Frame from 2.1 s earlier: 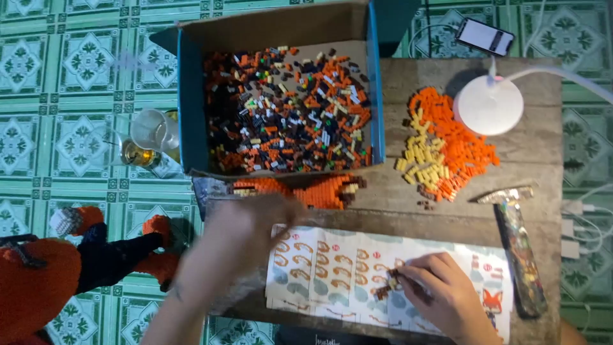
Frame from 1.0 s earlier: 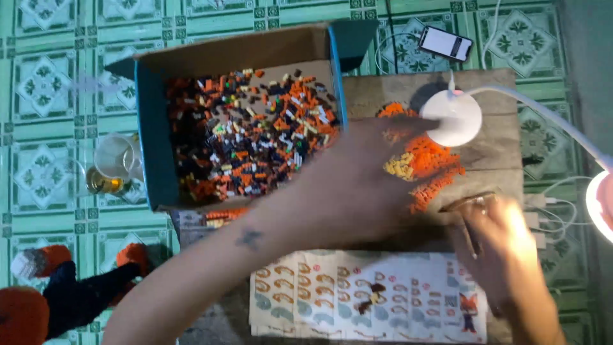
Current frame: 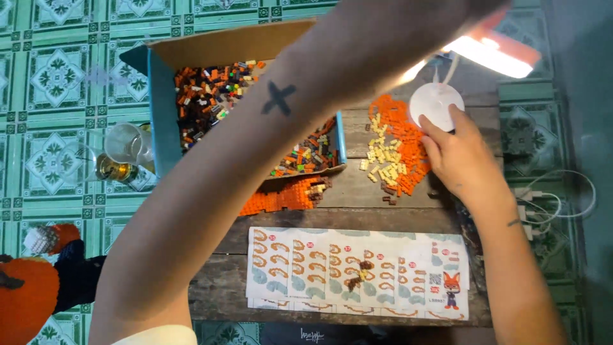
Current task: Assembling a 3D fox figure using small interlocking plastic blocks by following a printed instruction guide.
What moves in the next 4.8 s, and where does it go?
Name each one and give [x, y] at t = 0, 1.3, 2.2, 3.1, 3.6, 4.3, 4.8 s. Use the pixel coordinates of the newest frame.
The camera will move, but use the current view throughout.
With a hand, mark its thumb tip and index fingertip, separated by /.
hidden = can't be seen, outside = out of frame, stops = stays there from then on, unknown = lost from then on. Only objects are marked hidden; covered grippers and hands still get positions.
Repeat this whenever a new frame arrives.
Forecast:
right hand: [428, 141]/[421, 121] [306, 147]/[305, 142] [275, 101]/[271, 103] [269, 93]/[263, 91] [255, 85]/[249, 83] [236, 152]/[229, 148] [239, 137]/[238, 136]

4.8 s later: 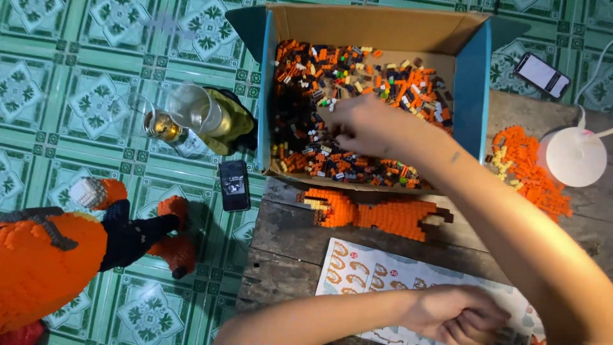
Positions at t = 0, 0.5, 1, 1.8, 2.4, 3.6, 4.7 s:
left hand: [505, 317]/[466, 311] [489, 299]/[457, 303] [493, 296]/[457, 302] [490, 293]/[458, 299] [489, 296]/[457, 300] [491, 306]/[457, 305] [490, 307]/[458, 305]
right hand: [340, 139]/[335, 137] [352, 66]/[346, 77] [320, 98]/[323, 102] [315, 83]/[323, 93] [319, 70]/[317, 82] [318, 57]/[319, 74] [321, 71]/[326, 81]

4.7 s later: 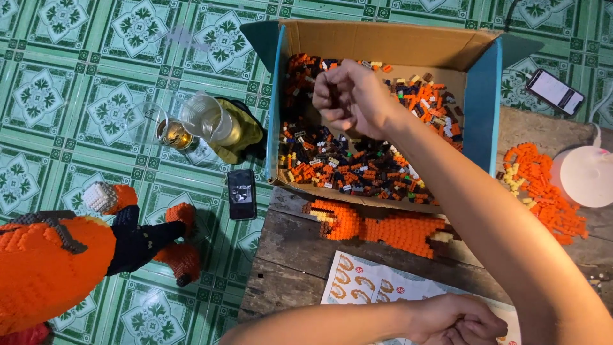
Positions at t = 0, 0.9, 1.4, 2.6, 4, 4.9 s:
left hand: [499, 326]/[466, 322] [501, 328]/[466, 324] [500, 340]/[466, 328] [502, 339]/[471, 328] [504, 337]/[470, 329] [506, 335]/[470, 326]
right hand: [330, 83]/[334, 92] [310, 102]/[321, 110] [322, 151]/[328, 147] [313, 155]/[310, 152] [348, 126]/[360, 135] [347, 96]/[348, 93]

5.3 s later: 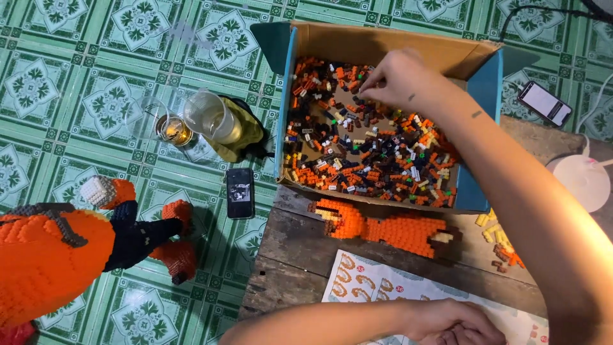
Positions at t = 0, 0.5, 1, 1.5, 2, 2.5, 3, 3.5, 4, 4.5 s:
small brown and yellow block assembly: hidden hidden hidden hidden hidden hidden hidden [440, 336] [440, 336] [452, 331]
handful of tiny brown blocks: hidden hidden hidden hidden hidden hidden hidden hidden [486, 254] [469, 276]
left hand: [501, 336]/[467, 324] [501, 336]/[467, 324] [504, 335]/[467, 324] [505, 334]/[467, 325] [504, 334]/[466, 322] [495, 334]/[455, 317] [492, 339]/[464, 334] [473, 283]/[450, 292] [480, 273]/[472, 260] [448, 334]/[447, 326]
right hand: [361, 96]/[363, 96] [360, 99]/[372, 104] [342, 66]/[343, 81] [342, 70]/[343, 76] [332, 84]/[331, 83] [339, 88]/[345, 80] [483, 238]/[495, 240] [465, 242]/[473, 244] [478, 245]/[483, 243] [497, 257]/[495, 255]

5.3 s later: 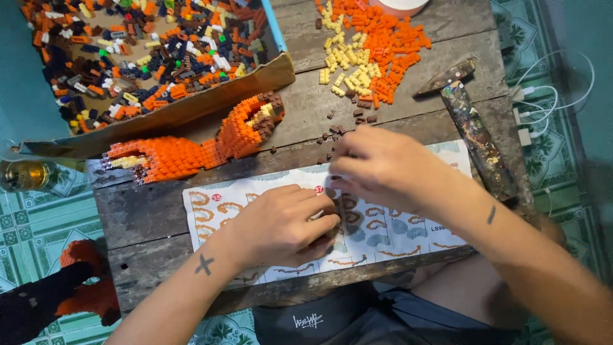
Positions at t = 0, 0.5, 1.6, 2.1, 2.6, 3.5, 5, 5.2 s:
small brown and yellow block assembly: [330, 213] [323, 223] [331, 224] [327, 224] [330, 228] [317, 221] [338, 227] [336, 227]
single small brown block: hidden hidden [384, 234] [362, 226] [374, 222] [387, 215] [343, 221] [340, 221]
left hand: [334, 234]/[327, 225] [325, 234]/[327, 228] [330, 241]/[331, 230] [329, 239]/[330, 228] [330, 242]/[318, 236] [315, 220]/[323, 209] [338, 229]/[318, 227] [338, 229]/[317, 227]
right hand: [333, 180]/[340, 168] [323, 134]/[330, 132] [387, 247]/[389, 236] [368, 241]/[368, 233] [375, 231]/[380, 228] [387, 219]/[393, 218] [345, 225]/[352, 226] [343, 228]/[350, 227]

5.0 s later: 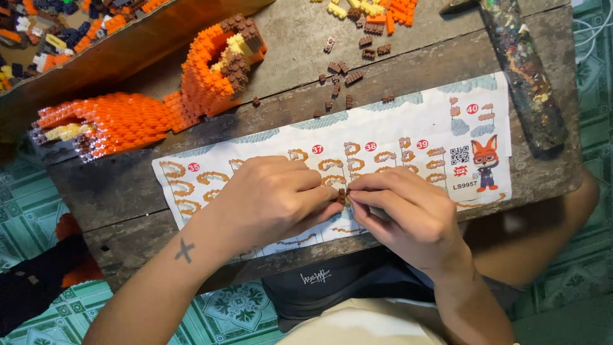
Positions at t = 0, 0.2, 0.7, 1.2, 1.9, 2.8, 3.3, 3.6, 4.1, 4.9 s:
small brown and yellow block assembly: [342, 198] [340, 198] [338, 198] [337, 195] [356, 215] [350, 213] [352, 210] [353, 209] [347, 203] [343, 210]
single small orange block: hidden hidden hidden hidden [394, 22] [390, 29] [395, 178] [363, 191] [350, 193] [349, 196]
left hand: [342, 202]/[319, 200] [342, 201]/[318, 200] [340, 202]/[312, 202] [337, 203]/[313, 204] [341, 208]/[335, 205] [334, 205]/[333, 201] [338, 204]/[338, 194] [338, 204]/[340, 193] [336, 203]/[342, 192] [327, 203]/[337, 194]
right hand: [350, 198]/[358, 199] [347, 200]/[356, 200] [350, 201]/[352, 202] [354, 211]/[355, 204] [419, 148]/[413, 131] [395, 34]/[391, 22] [400, 192]/[396, 180] [371, 203]/[368, 197] [358, 202]/[355, 195] [369, 24]/[359, 14]

